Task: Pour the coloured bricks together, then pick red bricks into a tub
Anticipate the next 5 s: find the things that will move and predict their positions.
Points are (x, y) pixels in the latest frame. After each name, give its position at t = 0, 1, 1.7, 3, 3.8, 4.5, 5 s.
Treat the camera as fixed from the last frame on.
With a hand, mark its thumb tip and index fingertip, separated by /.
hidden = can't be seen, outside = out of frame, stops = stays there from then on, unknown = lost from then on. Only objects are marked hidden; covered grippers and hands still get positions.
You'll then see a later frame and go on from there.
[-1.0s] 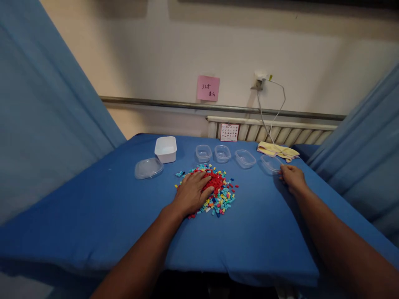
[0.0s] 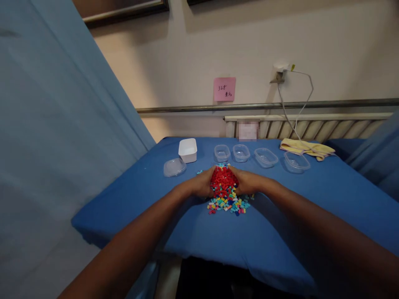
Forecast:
pile of small coloured bricks: (225, 189) (228, 189) (228, 190) (225, 189) (225, 192) (230, 198) (226, 192)
left hand: (216, 196)/(221, 170) (224, 178)/(220, 154) (221, 167)/(219, 168) (221, 212)/(214, 178) (224, 193)/(216, 167) (228, 175)/(229, 159) (202, 184)/(197, 176)
right hand: (233, 195)/(224, 175) (228, 176)/(224, 156) (226, 165)/(227, 167) (238, 207)/(228, 176) (225, 190)/(221, 172) (230, 177)/(227, 159) (221, 169)/(220, 168)

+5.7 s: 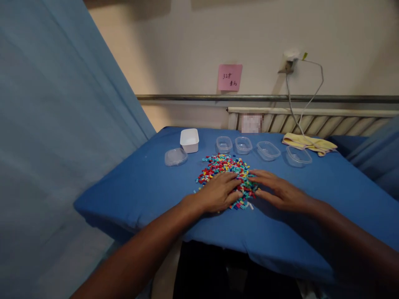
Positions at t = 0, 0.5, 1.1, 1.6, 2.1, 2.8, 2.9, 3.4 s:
pile of small coloured bricks: (226, 175) (224, 178) (222, 179) (226, 178) (224, 181) (225, 184) (223, 185) (223, 178)
left hand: (242, 195)/(244, 185) (219, 208)/(212, 177) (212, 161)/(207, 156) (232, 163)/(234, 164) (206, 173)/(200, 165) (215, 164)/(215, 161) (220, 169)/(220, 163) (227, 199)/(220, 172)
right hand: (257, 195)/(246, 181) (222, 212)/(223, 179) (216, 169)/(214, 163) (233, 158)/(229, 156) (223, 162)/(222, 165) (217, 168)/(210, 166) (222, 183)/(214, 170) (231, 180)/(228, 165)

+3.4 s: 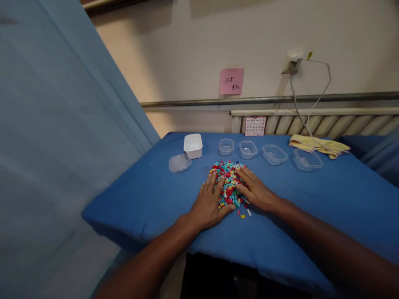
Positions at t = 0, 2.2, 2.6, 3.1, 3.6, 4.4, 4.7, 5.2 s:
pile of small coloured bricks: (229, 184) (226, 179) (239, 183) (229, 182) (227, 184) (229, 180) stops
left hand: (234, 207)/(225, 178) (272, 206)/(267, 186) (233, 173)/(233, 166) (215, 158)/(220, 160) (226, 168)/(230, 161) (206, 155)/(208, 159) (205, 153)/(206, 158) (208, 158)/(207, 158)
right hand: (237, 187)/(233, 171) (268, 166)/(259, 159) (255, 176)/(254, 166) (239, 173)/(240, 163) (223, 181)/(222, 165) (302, 159)/(304, 152) (302, 164)/(298, 160) (310, 162)/(309, 159)

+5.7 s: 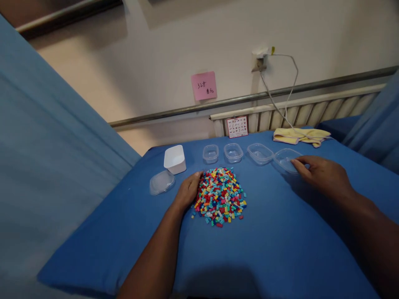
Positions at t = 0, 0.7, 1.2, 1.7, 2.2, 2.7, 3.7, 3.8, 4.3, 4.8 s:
left hand: (198, 174)/(204, 173) (198, 180)/(202, 177) (193, 178)/(196, 175) (194, 181)/(197, 173) (194, 175)/(195, 172) (195, 174)/(195, 171) (197, 178)/(198, 174) (196, 178)/(198, 174) (199, 180)/(204, 176) (227, 201)/(223, 179)
right hand: (293, 162)/(294, 163) (272, 176)/(273, 180) (269, 180)/(269, 183) (267, 185)/(267, 189) (267, 185)/(265, 190) (265, 187)/(264, 191) (281, 165)/(279, 157) (266, 172)/(266, 156) (255, 172)/(254, 155) (289, 167)/(298, 158)

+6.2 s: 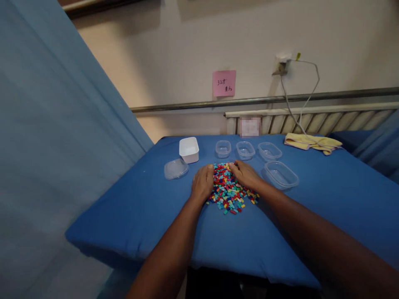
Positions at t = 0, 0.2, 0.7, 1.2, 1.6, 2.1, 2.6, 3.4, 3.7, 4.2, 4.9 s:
pile of small coloured bricks: (229, 188) (230, 190) (231, 191) (229, 191) (232, 193) (233, 196) (227, 186) (225, 186) (223, 186) (226, 186) (231, 182)
left hand: (211, 166)/(216, 168) (217, 165)/(223, 166) (211, 163)/(220, 164) (226, 167)/(232, 172) (217, 161)/(229, 159) (204, 158)/(214, 161) (204, 162)/(207, 169) (206, 163)/(205, 165) (198, 164)/(203, 167) unknown
right hand: (230, 163)/(232, 164) (224, 163)/(224, 167) (225, 179)/(218, 171) (233, 195)/(230, 169) (229, 174)/(222, 162) (214, 169)/(216, 168) (214, 224)/(206, 204) (235, 223)/(224, 193) (234, 211)/(226, 186) (245, 184)/(247, 170) (244, 184)/(237, 168)

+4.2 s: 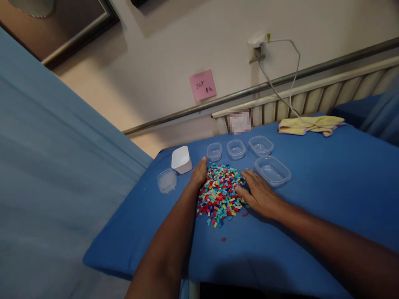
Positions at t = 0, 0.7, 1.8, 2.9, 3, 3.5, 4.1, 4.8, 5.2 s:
pile of small coloured bricks: (221, 194) (221, 191) (225, 189) (230, 190) (230, 190) (222, 189) (229, 189) (230, 190) (224, 188)
large clear plastic tub: (272, 170) (272, 170) (272, 170) (279, 168) (279, 168) (284, 173) stops
right hand: (237, 190)/(239, 173) (230, 194)/(223, 176) (252, 182)/(250, 164) (273, 175)/(270, 162) (268, 177)/(266, 162) (237, 201)/(232, 179) (242, 192)/(242, 179) (249, 206)/(236, 186) (227, 187)/(216, 184)

